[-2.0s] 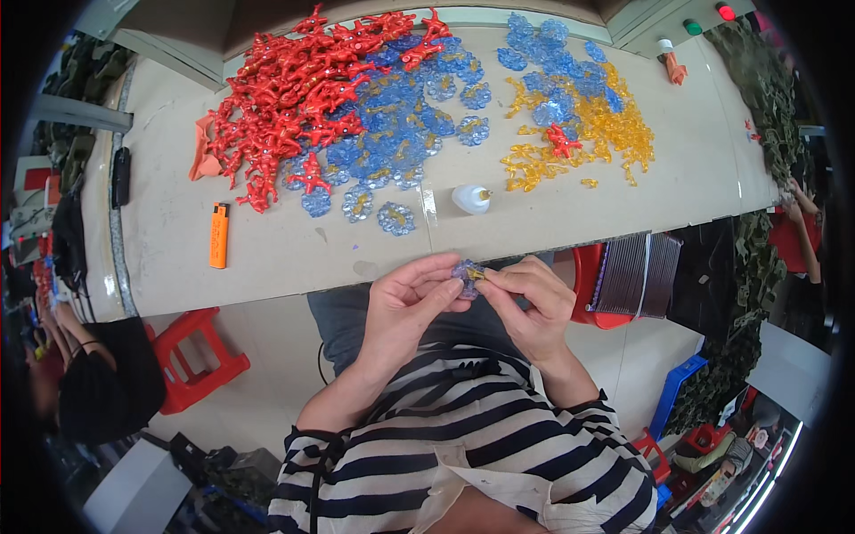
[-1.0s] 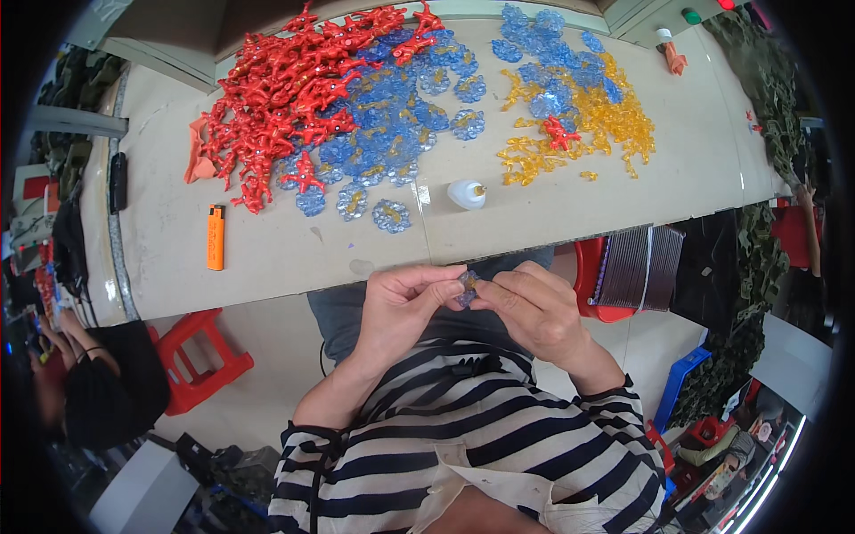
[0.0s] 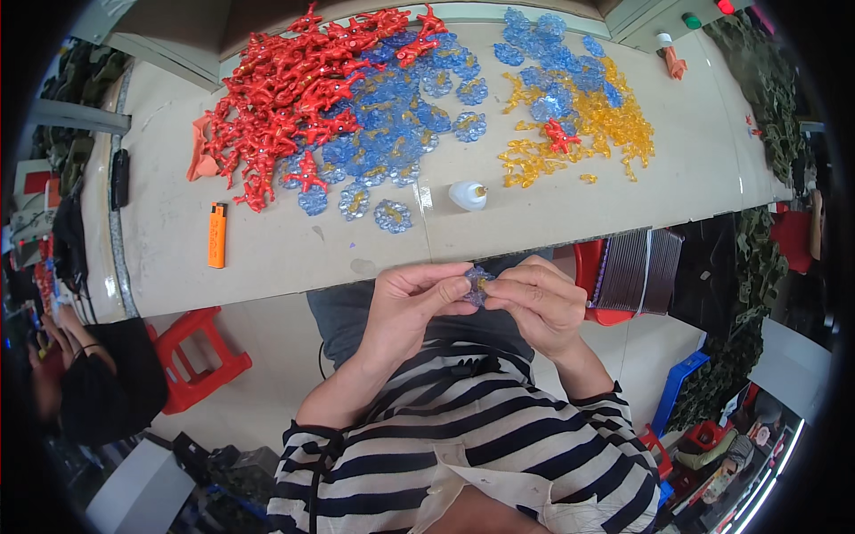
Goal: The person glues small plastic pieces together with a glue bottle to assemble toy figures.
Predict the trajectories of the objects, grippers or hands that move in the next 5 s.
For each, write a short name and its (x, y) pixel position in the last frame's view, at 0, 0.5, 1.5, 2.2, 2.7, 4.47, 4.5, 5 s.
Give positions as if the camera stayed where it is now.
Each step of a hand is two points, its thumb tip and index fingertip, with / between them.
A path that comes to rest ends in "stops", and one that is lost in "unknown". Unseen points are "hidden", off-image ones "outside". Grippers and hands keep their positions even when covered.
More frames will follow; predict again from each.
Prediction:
white glue bottle: (468, 195) (468, 195) (468, 195) (468, 195) (468, 195) (640, 192) (638, 190) (623, 173)
blue translucent plastic disc: (477, 284) (477, 283) (464, 275) (456, 275) (452, 270) (428, 195) stops
small yellow plastic piece: (482, 284) (481, 282) (468, 270) (460, 274) (456, 267) hidden hidden hidden
left hand: (458, 281)/(467, 263) (463, 282)/(470, 265) (449, 270)/(455, 253) (454, 278)/(459, 257) (441, 269)/(449, 249) (465, 285)/(466, 276) (468, 280)/(469, 271) (524, 142)/(515, 132)
right hand: (485, 306)/(490, 285) (487, 302)/(490, 281) (483, 288)/(479, 267) (475, 290)/(472, 272) (470, 283)/(466, 265) (630, 188)/(645, 175) (629, 186)/(644, 173) (615, 173)/(628, 154)

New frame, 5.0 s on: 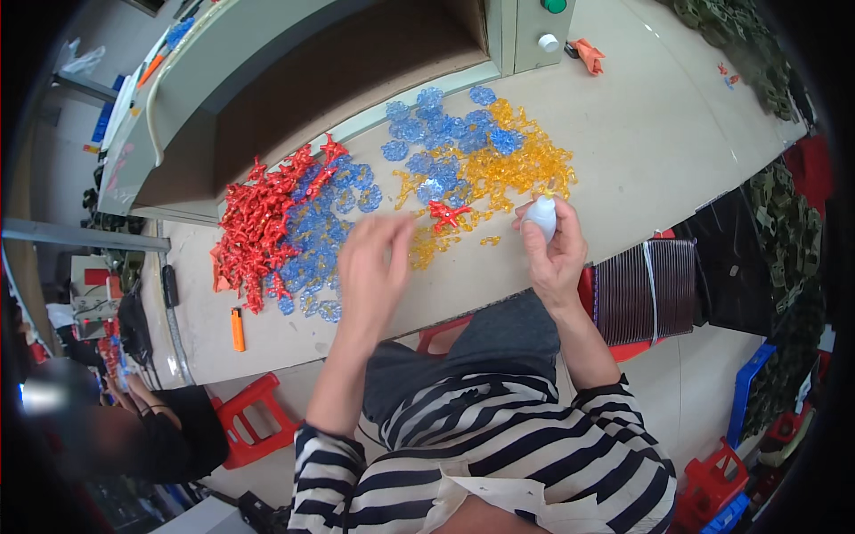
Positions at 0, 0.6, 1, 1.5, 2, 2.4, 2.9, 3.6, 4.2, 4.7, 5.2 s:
white glue bottle: (541, 219) (468, 269) (436, 295) (457, 315) (451, 317) (450, 302) (379, 291) stops
blue translucent plastic disc: hidden (423, 284) (409, 314) (400, 307) (399, 308) (394, 307) (393, 335) (429, 324) (416, 325) stops
small yellow plastic piece: hidden hidden hidden hidden hidden hidden hidden (460, 294) (427, 319) stops
left hand: (414, 233)/(408, 226) (422, 299)/(418, 297) (397, 319)/(407, 303) (389, 312)/(395, 297) (389, 312)/(395, 295) (385, 313)/(388, 294) (382, 342)/(384, 323) (418, 327)/(426, 311) (418, 330)/(422, 311) (416, 329)/(419, 309) (423, 333)/(426, 314)
right hand: (522, 225)/(537, 198) (452, 284)/(458, 253) (417, 316)/(417, 288) (445, 329)/(442, 293) (441, 331)/(437, 295) (437, 317)/(439, 279) (388, 302)/(384, 277) (464, 304)/(458, 287) (443, 334)/(427, 315) (451, 333)/(426, 316) (453, 333)/(428, 319)

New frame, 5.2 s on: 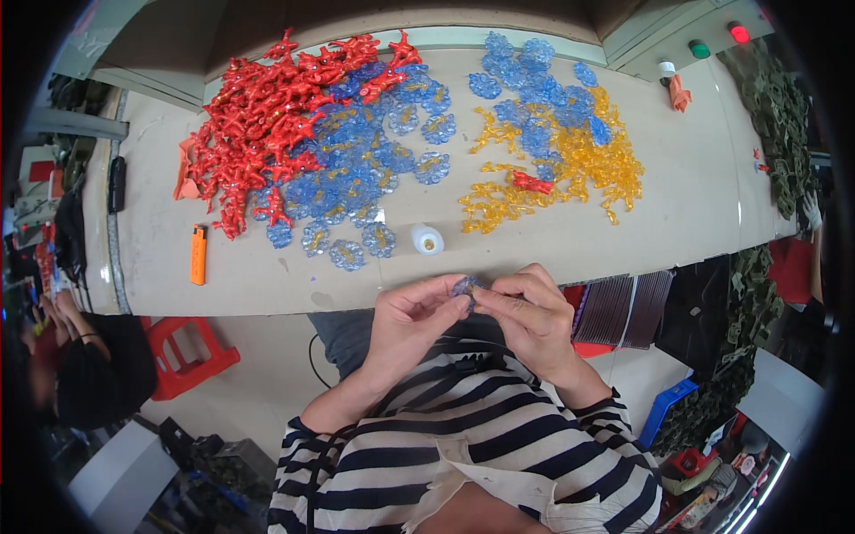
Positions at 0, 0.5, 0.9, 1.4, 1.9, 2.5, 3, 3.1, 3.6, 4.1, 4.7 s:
white glue bottle: (426, 239) (426, 239) (426, 239) (426, 239) (426, 239) (545, 242) (588, 237) (588, 238) (542, 300) (518, 309) (522, 303)
blue translucent plastic disc: (464, 292) (466, 290) (459, 295) (453, 292) (433, 283) hidden hidden hidden (419, 241) stops
blue translucent plastic disc: (534, 140) (534, 140) (534, 140) (534, 140) (534, 140) (534, 140) (501, 193) (493, 205) (450, 268) (448, 280) (440, 274)
small yellow plastic piece: (470, 290) (470, 288) (460, 286) (448, 284) (436, 282) hidden hidden hidden hidden (418, 242) (418, 242)
left hand: (461, 301)/(468, 279) (460, 300)/(466, 277) (456, 298)/(462, 281) (451, 298)/(459, 280) (424, 284)/(428, 264) (453, 225)/(447, 199) (531, 141)/(534, 118) (521, 142)/(527, 122) (445, 281)/(436, 233) (445, 295)/(439, 250) (441, 291)/(429, 249)

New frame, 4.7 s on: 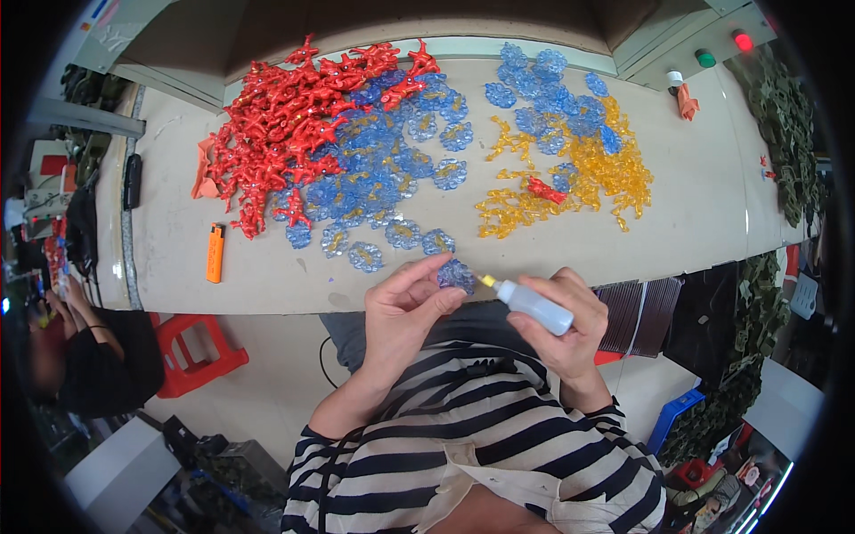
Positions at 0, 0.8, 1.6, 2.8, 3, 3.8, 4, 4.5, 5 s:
white glue bottle: (536, 306) (466, 255) (466, 255) (466, 255) (466, 255) (551, 257) (588, 254) (589, 243) (594, 244)
blue translucent plastic disc: (456, 278) (468, 309) (479, 299) (466, 302) (462, 302) (429, 274) (433, 283) stops
blue translucent plastic disc: (565, 176) (565, 176) (565, 176) (565, 176) (565, 176) (565, 176) (565, 176) (557, 190) (548, 160)
small yellow plastic piece: hidden (538, 224) (490, 294) (471, 297) hidden hidden hidden hidden hidden
left hand: (456, 294)/(446, 253) (465, 322)/(465, 286) (464, 306)/(474, 281) (460, 306)/(466, 283) (454, 303)/(461, 280) (452, 235)/(447, 217) (546, 180)/(548, 162) (558, 202)/(562, 184) (544, 158)/(547, 147)
right hand: (513, 314)/(525, 277) (547, 229)/(552, 219) (499, 315)/(499, 295) (479, 314)/(480, 297) (474, 314)/(475, 296) (535, 263)/(549, 234) (571, 258)/(585, 231) (575, 247)/(592, 225) (579, 247)/(596, 224)

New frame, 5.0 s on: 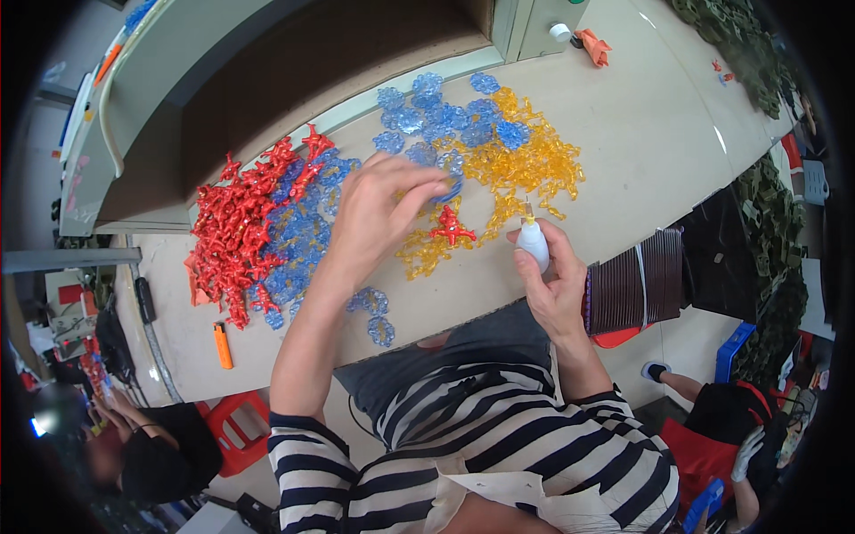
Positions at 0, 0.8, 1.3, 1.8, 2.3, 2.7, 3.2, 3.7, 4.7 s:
white glue bottle: (532, 244) (534, 248) (467, 327) (448, 328) (446, 331) (435, 304) (404, 292) stops
blue translucent plastic disc: (421, 154) (415, 157) (385, 309) (391, 312) (386, 309) (386, 339) (433, 354) (454, 337) (447, 332)
blue translucent plastic disc: (446, 187) (391, 241) stops
small yellow plastic piece: hidden hidden hidden hidden hidden hidden (486, 241) (479, 300) (451, 328)
left hand: (437, 189)/(438, 176) (416, 175)/(416, 143) (368, 313)/(375, 287) (373, 318)/(381, 293) (368, 316)/(374, 290) (368, 341)/(375, 319) (417, 354)/(427, 333) (438, 337)/(448, 314) (438, 341)/(442, 315)
right hand: (515, 254)/(528, 224) (516, 258)/(528, 227) (451, 338)/(454, 297) (440, 335)/(439, 303) (439, 337)/(438, 305) (445, 312)/(441, 287) (503, 249)/(498, 232) (486, 298)/(473, 286) (470, 342)/(457, 331)

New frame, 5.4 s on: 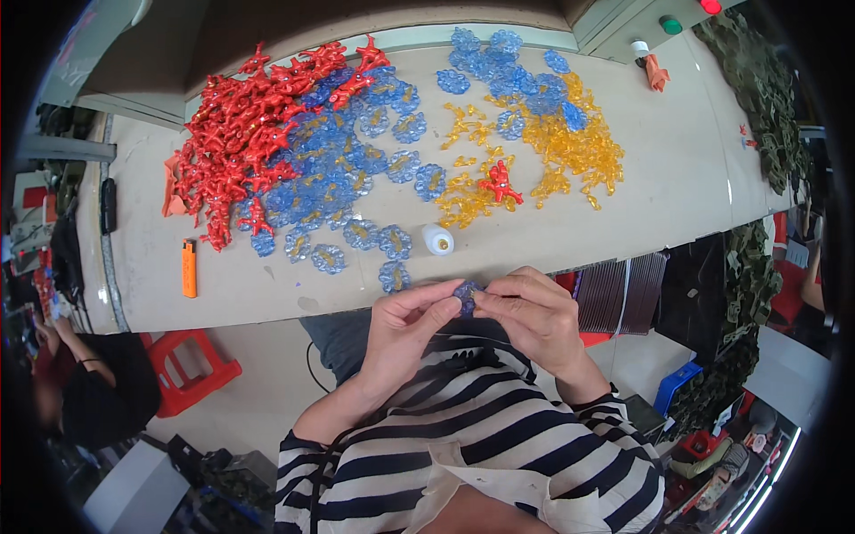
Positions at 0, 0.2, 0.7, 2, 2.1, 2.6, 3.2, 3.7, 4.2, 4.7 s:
white glue bottle: (437, 240) (437, 240) (437, 240) (543, 241) (546, 247) (494, 305) (486, 302) (497, 292) (423, 240) (422, 238)
blue translucent plastic disc: (453, 81) (453, 81) (453, 81) (453, 81) (447, 121) (403, 269) (415, 270) (410, 268) (421, 313) (464, 313)
left hand: (453, 305)/(461, 281) (451, 305)/(458, 280) (439, 304)/(445, 280) (467, 86)/(454, 70) (455, 130)/(448, 113) (381, 273)/(385, 242) (391, 271)/(401, 253) (385, 267)/(393, 248) (402, 308)/(409, 289) (447, 308)/(456, 292)
right hand: (482, 314)/(481, 296) (485, 311)/(482, 297) (468, 311)/(468, 294) (521, 251)/(534, 213) (524, 254)/(535, 221) (467, 311)/(475, 272) (462, 312)/(470, 273) (469, 302)/(481, 262) (433, 257)/(437, 224) (517, 234)/(523, 219)

